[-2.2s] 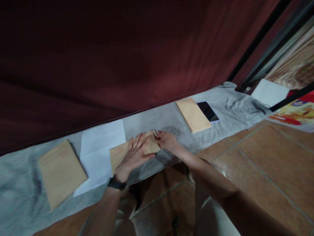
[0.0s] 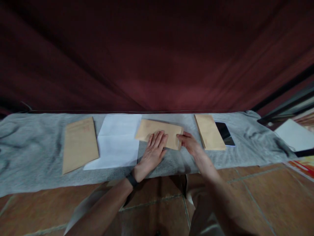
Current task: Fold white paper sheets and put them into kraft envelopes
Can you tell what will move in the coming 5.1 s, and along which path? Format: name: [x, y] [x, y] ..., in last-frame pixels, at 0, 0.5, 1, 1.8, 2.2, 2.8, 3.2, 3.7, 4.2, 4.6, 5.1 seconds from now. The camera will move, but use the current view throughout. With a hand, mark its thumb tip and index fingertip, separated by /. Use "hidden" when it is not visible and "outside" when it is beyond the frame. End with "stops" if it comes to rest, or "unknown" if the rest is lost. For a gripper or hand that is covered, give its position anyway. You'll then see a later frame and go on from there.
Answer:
small kraft envelope: [159, 134] [158, 139] [160, 141] [158, 141] [163, 137] [161, 140] [161, 140] [162, 138] [165, 140] [160, 139] [161, 139]
left hand: [164, 150]/[168, 136] [169, 147]/[167, 136] [156, 135]/[154, 127] [163, 135]/[162, 128] [157, 131]/[157, 125] [158, 130]/[158, 125] [166, 131]/[165, 122] [173, 153]/[173, 142] [169, 152]/[173, 149] [163, 123]/[160, 116] [170, 146]/[171, 136]
right hand: [177, 136]/[176, 135] [172, 148]/[171, 146] [171, 152]/[171, 147] [176, 147]/[177, 146] [174, 148]/[178, 148] [176, 147]/[174, 148] [176, 146]/[174, 146] [181, 140]/[177, 140] [183, 139]/[181, 138] [182, 138]/[180, 138] [180, 139]/[179, 139]

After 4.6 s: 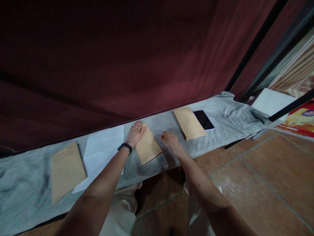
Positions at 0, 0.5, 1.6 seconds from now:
small kraft envelope: [146, 144] [145, 143] [138, 128]
left hand: [144, 127]/[142, 122] [155, 147]/[155, 138] [135, 131]/[135, 133]
right hand: [164, 137]/[164, 137] [162, 138]/[163, 138] [158, 130]/[155, 133]

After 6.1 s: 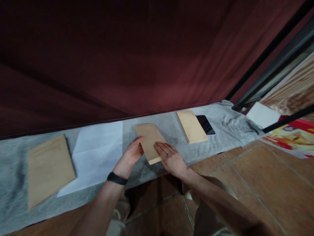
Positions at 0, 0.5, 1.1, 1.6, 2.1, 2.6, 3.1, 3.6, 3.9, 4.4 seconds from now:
small kraft envelope: [152, 142] [149, 132] [149, 137] [149, 139] [149, 138] [149, 138] [149, 138] [149, 138] [148, 138] [150, 130]
left hand: [143, 134]/[148, 133] [154, 141]/[154, 139] [148, 146]/[144, 137] [145, 149]/[142, 139] [147, 157]/[145, 153] [145, 155]/[140, 150] [144, 157]/[140, 151] [144, 156]/[140, 153] [144, 157]/[141, 157] [150, 145]/[149, 150]
right hand: [160, 158]/[154, 146] [163, 138]/[161, 138] [160, 148]/[158, 145] [158, 156]/[156, 154] [158, 152]/[156, 151] [146, 176]/[146, 157] [157, 168]/[156, 152] [149, 174]/[147, 156] [152, 165]/[150, 151] [157, 147]/[155, 138]

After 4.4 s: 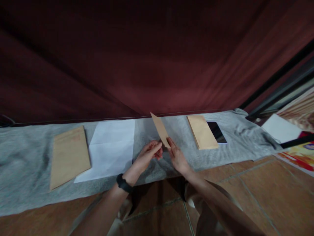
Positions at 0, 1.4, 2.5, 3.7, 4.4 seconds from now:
small kraft envelope: [161, 130] [164, 141] stops
left hand: [162, 145]/[160, 150] [161, 159]/[155, 154] [167, 130]/[167, 123] [176, 164]/[177, 151] [177, 162]/[174, 151]
right hand: [168, 148]/[166, 139] [174, 152]/[175, 148] [172, 148]/[167, 150] [176, 138]/[172, 138] [174, 139]/[174, 142]

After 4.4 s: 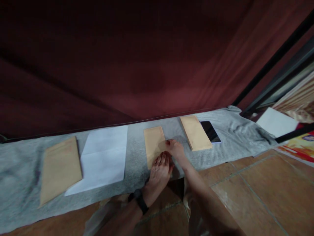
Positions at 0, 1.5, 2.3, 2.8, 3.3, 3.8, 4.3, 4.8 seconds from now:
small kraft envelope: [156, 146] [154, 134] [158, 143] stops
left hand: [171, 165]/[168, 155] [151, 148]/[149, 146] [156, 159]/[148, 149] [153, 149]/[155, 142] [158, 138]/[156, 130] [164, 158]/[164, 147] [165, 142]/[164, 134] [167, 149]/[168, 140]
right hand: [167, 142]/[168, 145] [162, 149]/[163, 149] [157, 160]/[155, 150] [156, 159]/[156, 148] [163, 160]/[162, 143] [165, 160]/[164, 142] [167, 160]/[167, 138] [170, 159]/[168, 139]

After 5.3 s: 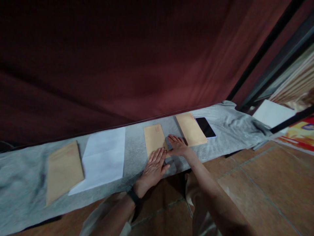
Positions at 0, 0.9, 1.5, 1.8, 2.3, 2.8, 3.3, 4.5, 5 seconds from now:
left hand: [168, 167]/[167, 152] [162, 166]/[158, 152] [157, 167]/[158, 153] [158, 167]/[158, 153] [154, 161]/[152, 150] [150, 153]/[146, 145] [153, 149]/[151, 147] [153, 155]/[151, 153] [152, 158]/[149, 149]
right hand: [168, 153]/[167, 138] [164, 153]/[162, 143] [154, 170]/[153, 154] [157, 171]/[156, 155] [157, 170]/[157, 155] [152, 166]/[156, 151] [157, 158]/[157, 144] [164, 147]/[165, 147] [169, 154]/[169, 153]

